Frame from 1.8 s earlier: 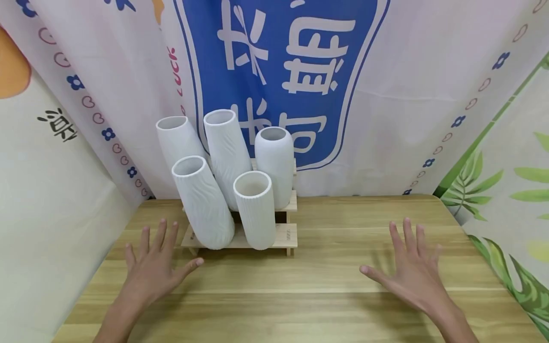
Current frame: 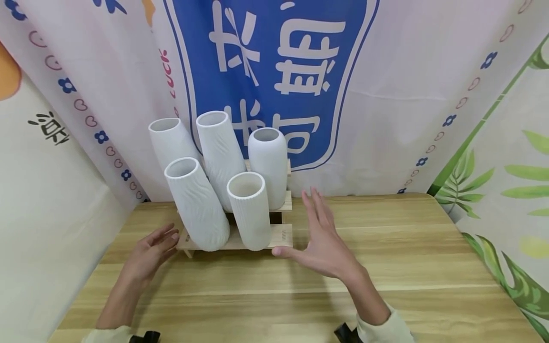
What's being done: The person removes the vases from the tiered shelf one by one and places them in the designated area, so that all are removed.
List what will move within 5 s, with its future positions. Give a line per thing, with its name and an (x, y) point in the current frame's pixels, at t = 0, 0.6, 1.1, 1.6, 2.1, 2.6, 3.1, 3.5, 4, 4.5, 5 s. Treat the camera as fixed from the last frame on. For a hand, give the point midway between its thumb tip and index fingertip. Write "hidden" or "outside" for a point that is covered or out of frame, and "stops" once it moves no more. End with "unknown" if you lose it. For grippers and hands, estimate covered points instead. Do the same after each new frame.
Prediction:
white ribbed cylindrical vase: (250, 212) (250, 212) (250, 212) (250, 212) (251, 212) (256, 220) (276, 220) (297, 219) (319, 215) (323, 205) (320, 194)
right hand: (281, 218) (260, 214) (252, 213) (248, 212) (244, 210) (250, 216) (269, 219) (291, 218) (312, 213) (317, 203) (314, 191)

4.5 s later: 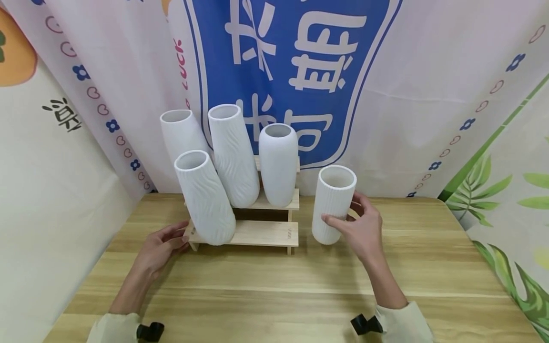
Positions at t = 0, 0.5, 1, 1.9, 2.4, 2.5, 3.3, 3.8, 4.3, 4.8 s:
white ribbed cylindrical vase: (332, 205) (329, 194) (324, 184) (320, 182) stops
right hand: (325, 202) (323, 190) (318, 180) (314, 179) (314, 180) (314, 180) (315, 185) (298, 193) (278, 201) (256, 207)

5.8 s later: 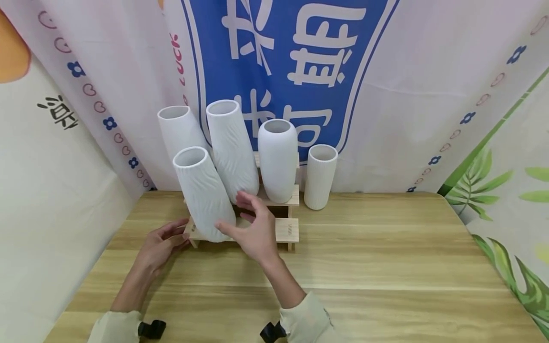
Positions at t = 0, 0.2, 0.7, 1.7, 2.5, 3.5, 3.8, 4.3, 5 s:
white tapered wave-patterned vase: (205, 195) (205, 195) (205, 195) (205, 197) (227, 211) (284, 204) (304, 201) (340, 193) (369, 188)
right hand: (219, 207) (212, 207) (203, 205) (205, 212) (224, 224) (278, 218) (296, 215) (331, 207) (358, 201)

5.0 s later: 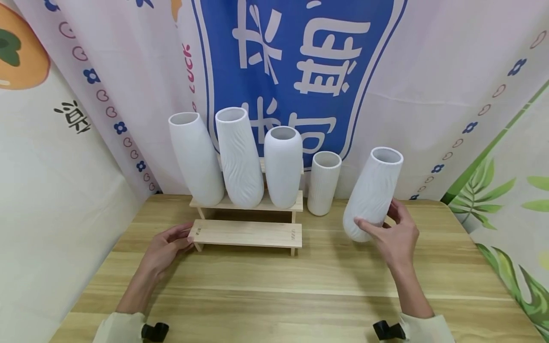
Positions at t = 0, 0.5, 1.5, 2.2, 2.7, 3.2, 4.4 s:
white tapered wave-patterned vase: (372, 194) (365, 185) (355, 175) stops
right hand: (362, 206) (359, 196) (350, 183) (348, 186) (349, 187) (351, 188) (332, 178)

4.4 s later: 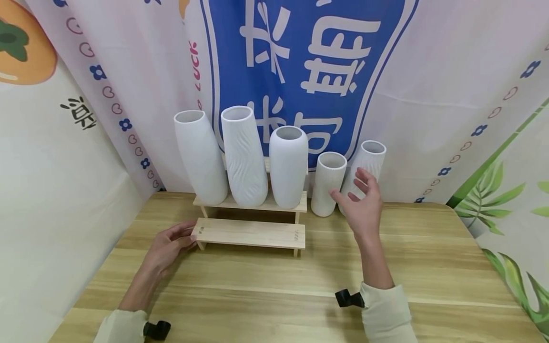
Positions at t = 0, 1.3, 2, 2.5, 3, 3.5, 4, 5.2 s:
white smooth round-shouldered vase: (288, 168) (289, 167) (323, 167) (354, 168) (381, 170) (403, 173) (421, 178) (402, 183)
right hand: (337, 179) (281, 182) (312, 182) (341, 183) (364, 185) (385, 190) (403, 194) (388, 193)

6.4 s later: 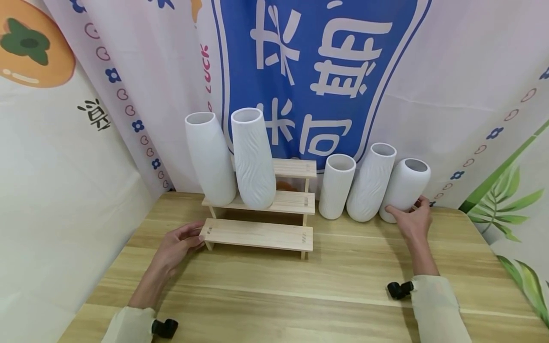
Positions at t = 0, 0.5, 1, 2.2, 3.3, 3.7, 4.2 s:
white tapered wave-patterned vase: (253, 158) (253, 158) (253, 158) (253, 158) (254, 158) (255, 158) (267, 163)
right hand: (393, 200) (393, 199) (404, 190) (339, 175) (258, 183) (255, 184) (262, 189)

